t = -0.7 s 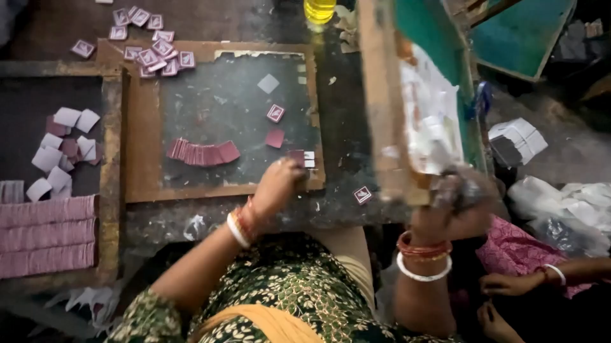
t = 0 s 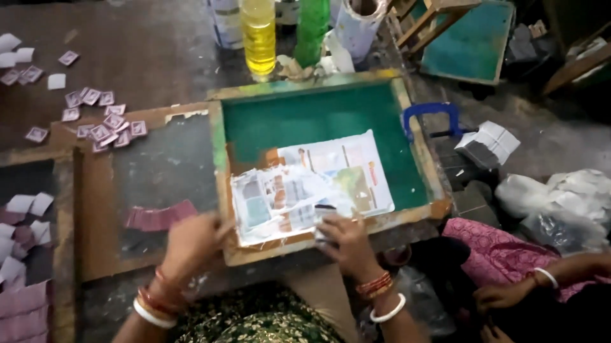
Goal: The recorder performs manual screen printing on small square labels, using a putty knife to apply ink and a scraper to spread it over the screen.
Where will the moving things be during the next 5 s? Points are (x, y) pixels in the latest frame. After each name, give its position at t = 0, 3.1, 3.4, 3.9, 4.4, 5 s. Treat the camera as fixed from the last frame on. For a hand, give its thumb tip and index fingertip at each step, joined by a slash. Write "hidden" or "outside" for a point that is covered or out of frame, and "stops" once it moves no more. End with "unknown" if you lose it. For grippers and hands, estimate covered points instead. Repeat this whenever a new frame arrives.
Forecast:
wooden printing screen with green mesh: (325, 162) (303, 171) stops
can of white ink: (227, 21) (208, 214) (218, 220) (215, 222) (214, 225) (231, 220)
left hand: (237, 223)/(218, 231) (222, 256)/(193, 210) (240, 240)/(207, 196) (242, 246)/(214, 199) (239, 244)/(212, 197) (254, 236)/(213, 192)
right hand: (322, 241)/(319, 223) (527, 260)/(542, 252) (374, 226)/(373, 205) (598, 266)/outside (293, 241)/(283, 199) (445, 238)/(466, 202)

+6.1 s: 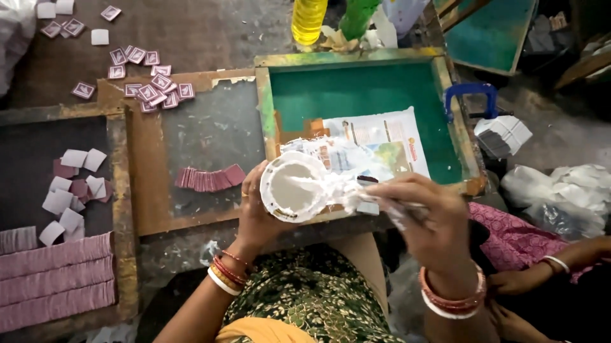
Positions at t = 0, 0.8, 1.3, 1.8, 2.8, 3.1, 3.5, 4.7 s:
small ink scraper: (368, 191) (368, 191) (368, 191) (368, 191) (368, 191) (368, 191) (368, 191) (318, 180)
can of white ink: (294, 188) (316, 164) (282, 156) (277, 155) (279, 47) outside outside hidden
putty knife: (370, 197) (439, 199) (437, 213) (361, 201) outside outside outside hidden
left hand: (304, 216)/(267, 166) (334, 193)/(325, 138) (291, 185)/(252, 137) (289, 184)/(244, 134) (300, 71)/(258, 29) outside (288, 16)/outside (291, 243)/(270, 204)
right hand: (378, 199)/(369, 192) (467, 204)/(464, 195) (469, 229)/(469, 224) (374, 227)/(364, 222) (416, 170)/(418, 156) (402, 191)/(403, 184) (393, 206)/(392, 198) (330, 184)/(323, 175)

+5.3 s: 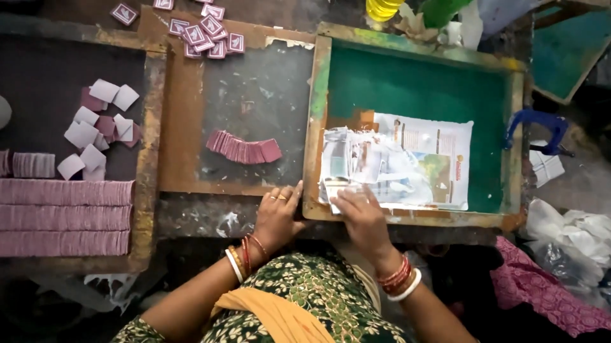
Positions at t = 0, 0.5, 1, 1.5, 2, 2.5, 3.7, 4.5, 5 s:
wooden printing screen with green mesh: (416, 129) (457, 119) (472, 126) (483, 125) (479, 128) (458, 121) (475, 119) (495, 123) (495, 122)
small ink scraper: (338, 191) (475, 211) (509, 201) (527, 201) (528, 199) (489, 201) (495, 214) (555, 210) (558, 210)
small square maroon label: hidden (323, 141) (323, 141) (329, 151) (341, 167) (342, 170) stops
left hand: (307, 226)/(300, 180) (337, 202)/(341, 173) (333, 158)/(329, 153) (322, 162)/(332, 157) (338, 182)/(344, 172) (344, 212)/(348, 204) (337, 211)/(337, 202) (326, 159)/(322, 155) (332, 163)/(326, 160)
right hand: (345, 209)/(333, 197) (441, 218)/(465, 215) (507, 237)/(522, 228) (521, 238)/(540, 228) (525, 235)/(541, 226) (459, 220)/(469, 211) (488, 232)/(505, 227) (557, 248)/(565, 239) (559, 248)/(561, 243)

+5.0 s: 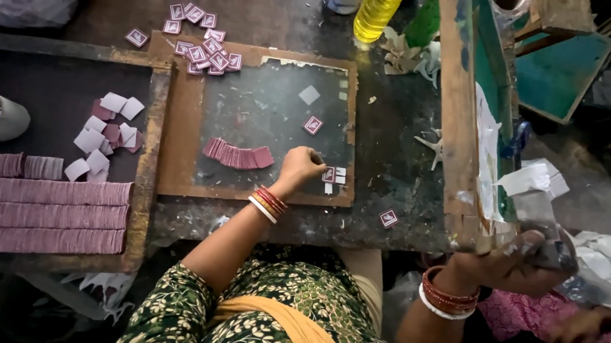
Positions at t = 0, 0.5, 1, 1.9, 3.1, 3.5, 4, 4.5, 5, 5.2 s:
wooden printing screen with green mesh: (479, 119) (488, 118) (490, 120) (487, 126) (481, 128) (418, 128) (418, 141) stops
small ink scraper: (531, 195) (539, 201) (546, 201) (544, 202) (533, 195) (393, 204) (398, 212) (408, 221) stops
small square maroon label: (328, 174) (338, 178) (360, 221) (256, 34) (256, 34) (256, 34) (256, 34) hidden hidden hidden
small square maroon label: (263, 156) (263, 156) (263, 156) (262, 161) (326, 174) hidden hidden hidden hidden hidden
left hand: (325, 168)/(319, 164) (321, 172)/(325, 175) (335, 207)/(334, 210) (263, 161)/(255, 152) (323, 187)/(332, 179) (311, 201)/(309, 207) (288, 175)/(314, 181) (283, 192)/(335, 163) (289, 218)/(344, 190) (286, 222)/(342, 193)
right hand: (540, 236)/(544, 233) (546, 241)/(548, 238) (555, 242)/(557, 238) (518, 234)/(553, 236) (533, 239)/(550, 233) (398, 214)/(400, 201) (384, 226)/(396, 208) (332, 285)/(341, 263) (331, 303)/(333, 296) (327, 306)/(334, 287)

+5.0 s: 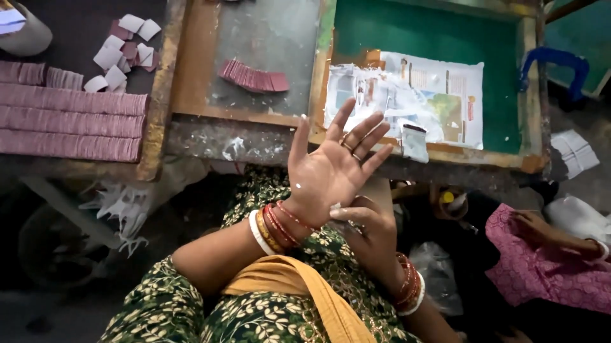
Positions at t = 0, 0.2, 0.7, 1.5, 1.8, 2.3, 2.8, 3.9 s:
left hand: (300, 118)/(354, 99) (297, 120)/(352, 100) (299, 126)/(343, 110) (299, 126)/(344, 110) (300, 126)/(347, 111) (342, 148)/(369, 144) (346, 152)/(369, 153) (347, 152)/(353, 149)
right hand: (337, 223)/(338, 210) (332, 225)/(340, 204) (329, 225)/(336, 204) (326, 227)/(332, 214) (325, 224)/(331, 210) (332, 220)/(335, 193) (330, 220)/(339, 201) (336, 220)/(335, 210)

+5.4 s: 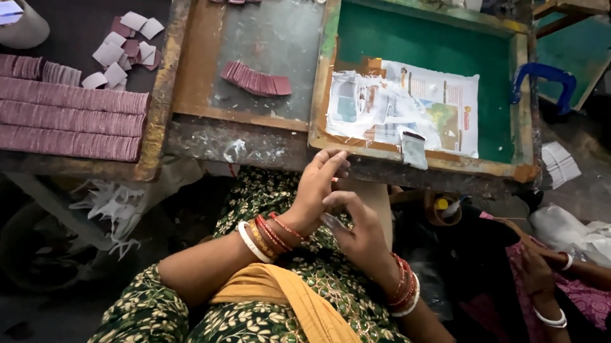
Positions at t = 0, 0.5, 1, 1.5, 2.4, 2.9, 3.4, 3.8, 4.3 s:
wooden printing screen with green mesh: (426, 83) (426, 83) (426, 83) (426, 83) (426, 83) (426, 83) (426, 83) (409, 73) (412, 78)
small ink scraper: (413, 150) (413, 150) (413, 150) (413, 150) (413, 150) (413, 150) (407, 138) (375, 109) (337, 73)
left hand: (340, 157)/(347, 154) (339, 157)/(346, 155) (339, 158)/(346, 155) (336, 163)/(345, 160) (287, 122)/(342, 113) (307, 170)/(295, 153) (312, 168)/(295, 164) (318, 167)/(309, 157) (312, 174)/(304, 167)
right hand: (326, 218)/(329, 202) (325, 221)/(326, 210) (321, 218)/(327, 202) (320, 225)/(322, 208) (319, 230)/(321, 202) (410, 175)/(411, 157) (411, 168)/(409, 152) (377, 131)/(382, 135) (346, 105)/(341, 95)

